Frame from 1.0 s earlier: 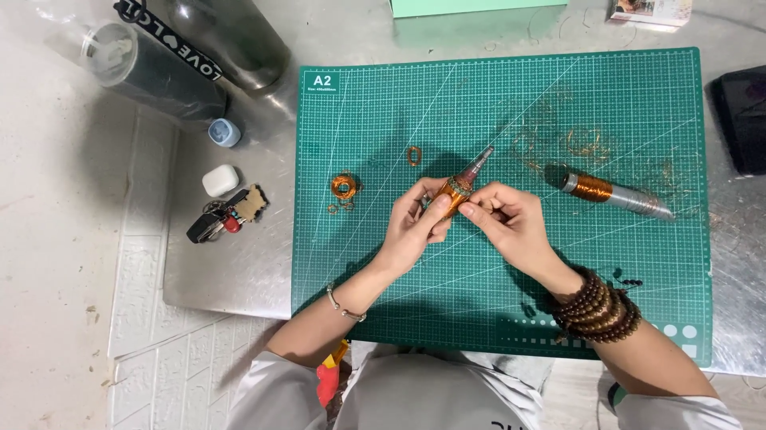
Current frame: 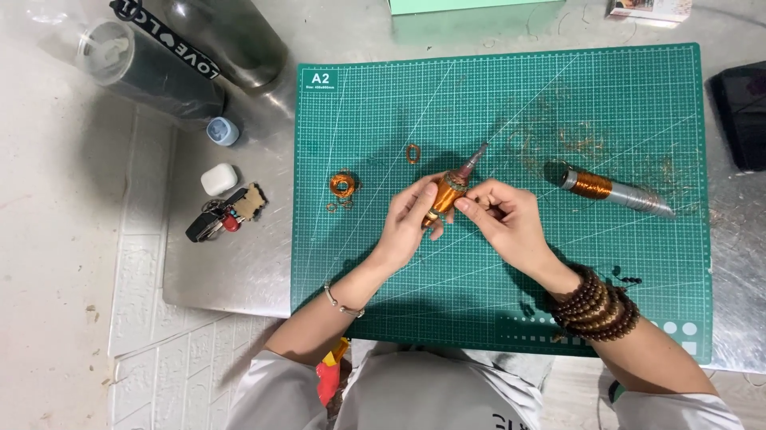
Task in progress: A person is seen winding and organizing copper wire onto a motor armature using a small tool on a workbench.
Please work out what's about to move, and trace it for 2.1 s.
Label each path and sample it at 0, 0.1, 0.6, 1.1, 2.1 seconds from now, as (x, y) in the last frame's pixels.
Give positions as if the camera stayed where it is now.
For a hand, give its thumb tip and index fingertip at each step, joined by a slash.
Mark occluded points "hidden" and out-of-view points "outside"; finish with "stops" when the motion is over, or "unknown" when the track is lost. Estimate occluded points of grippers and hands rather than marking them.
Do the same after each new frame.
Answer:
left hand: (435, 188)/(455, 175) (433, 189)/(456, 178) (443, 194)/(458, 176) (448, 200)/(463, 184) (449, 200)/(464, 182)

